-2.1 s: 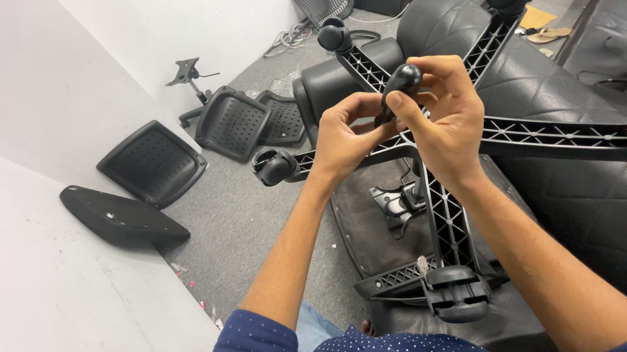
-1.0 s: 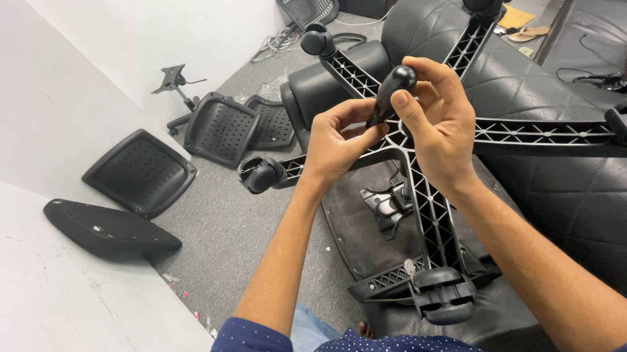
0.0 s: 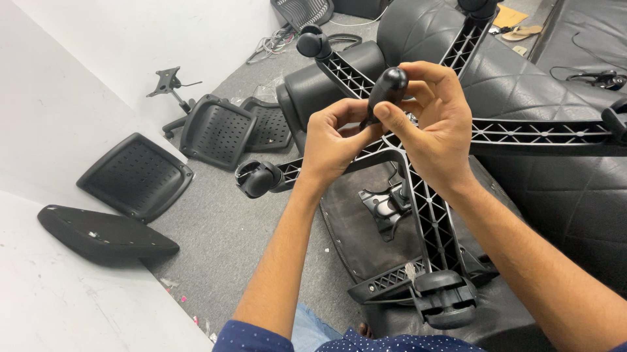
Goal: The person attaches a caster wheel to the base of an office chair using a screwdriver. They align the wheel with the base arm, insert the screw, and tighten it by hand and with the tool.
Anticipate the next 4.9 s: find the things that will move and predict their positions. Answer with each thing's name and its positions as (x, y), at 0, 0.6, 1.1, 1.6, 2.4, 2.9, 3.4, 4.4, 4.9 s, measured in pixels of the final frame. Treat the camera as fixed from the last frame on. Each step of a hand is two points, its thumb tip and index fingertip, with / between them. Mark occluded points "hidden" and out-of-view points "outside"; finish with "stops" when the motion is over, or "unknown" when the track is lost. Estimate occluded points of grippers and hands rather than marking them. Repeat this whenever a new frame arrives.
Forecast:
right hand: (381, 107)/(401, 72) (380, 101)/(395, 60) (379, 102)/(395, 65) (379, 99)/(395, 67) (384, 99)/(398, 71) (395, 96)/(393, 70) (381, 101)/(394, 75) (389, 98)/(397, 75) (397, 94)/(398, 73)

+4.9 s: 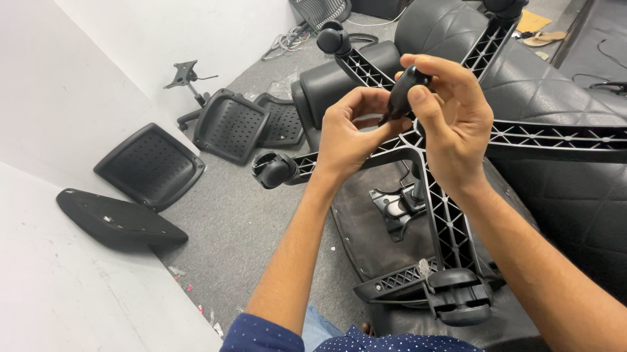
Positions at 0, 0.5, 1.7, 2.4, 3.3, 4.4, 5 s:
black-handled screwdriver: (403, 93) (403, 95) (402, 94) (401, 95) (388, 95) (395, 96) (467, 53)
left hand: (409, 123)/(397, 99) (407, 125)/(401, 100) (404, 123)/(398, 100) (405, 127)/(405, 98) (394, 122)/(390, 103) (397, 122)/(385, 103) (408, 126)/(410, 116)
right hand: (416, 90)/(418, 69) (410, 91)/(416, 70) (418, 92)/(418, 71) (404, 95)/(413, 72) (381, 112)/(395, 73) (380, 109)/(398, 69) (462, 54)/(503, 6)

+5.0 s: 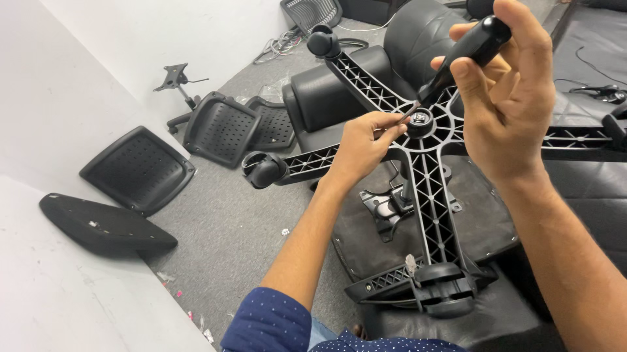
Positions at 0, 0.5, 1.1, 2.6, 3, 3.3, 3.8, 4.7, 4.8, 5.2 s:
black-handled screwdriver: (460, 59) (437, 89) (436, 93) (421, 100) (427, 98) (434, 98) (437, 97) (431, 94) stops
left hand: (401, 129)/(404, 120) (422, 133)/(416, 112) (430, 123)/(434, 93) (431, 129)/(427, 106) (432, 126)/(430, 97) stops
right hand: (456, 60)/(496, 14) (433, 93)/(452, 58) (449, 91)/(451, 71) (434, 90)/(431, 76) (444, 94)/(439, 80) (435, 89)/(445, 73) (444, 88)/(453, 66) (431, 91)/(448, 71) (431, 87)/(445, 70) (435, 88)/(446, 67)

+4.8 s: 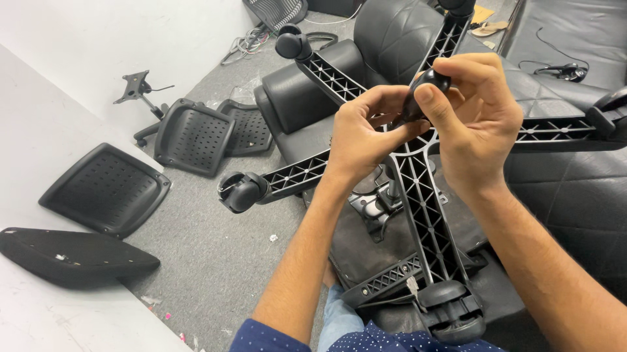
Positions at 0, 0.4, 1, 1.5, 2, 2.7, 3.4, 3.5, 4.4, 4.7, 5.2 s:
right hand: (422, 88)/(436, 69) (427, 88)/(437, 65) (431, 89)/(442, 66) (429, 89)/(440, 69) (426, 97)/(442, 71) (420, 94)/(439, 67) (437, 93)/(446, 66) (421, 97)/(439, 63) (422, 95)/(433, 68) (436, 96)/(444, 65) (428, 99)/(439, 67)

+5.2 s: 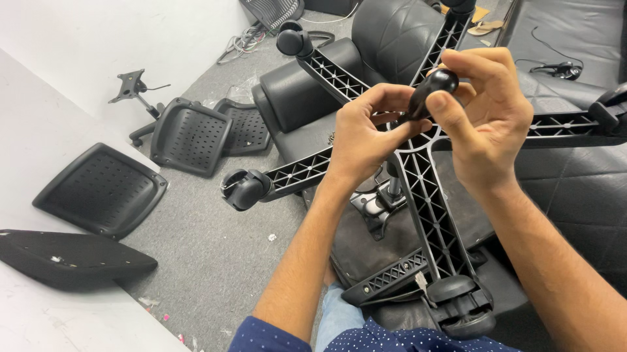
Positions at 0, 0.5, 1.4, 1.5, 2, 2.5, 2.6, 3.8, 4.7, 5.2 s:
right hand: (434, 96)/(445, 63) (431, 91)/(447, 69) (422, 98)/(442, 70) (425, 97)/(446, 68) (425, 97)/(441, 73) (425, 99)/(439, 72) (427, 101)/(441, 73) (428, 103)/(436, 78) (426, 108)/(432, 81) (424, 107)/(438, 78)

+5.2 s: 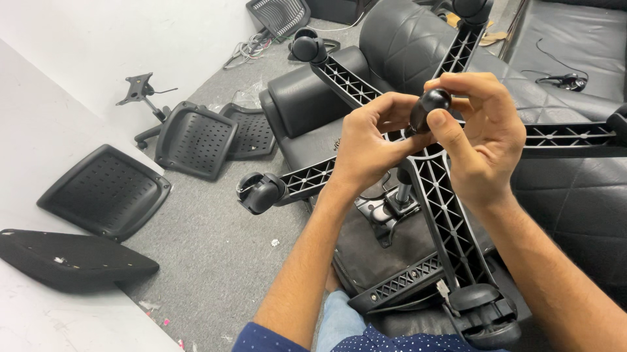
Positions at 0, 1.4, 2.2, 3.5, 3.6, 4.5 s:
right hand: (432, 114)/(446, 85) (425, 119)/(450, 87) (426, 116)/(446, 84) (427, 113)/(446, 85) (425, 112)/(444, 87) (418, 115)/(442, 89)

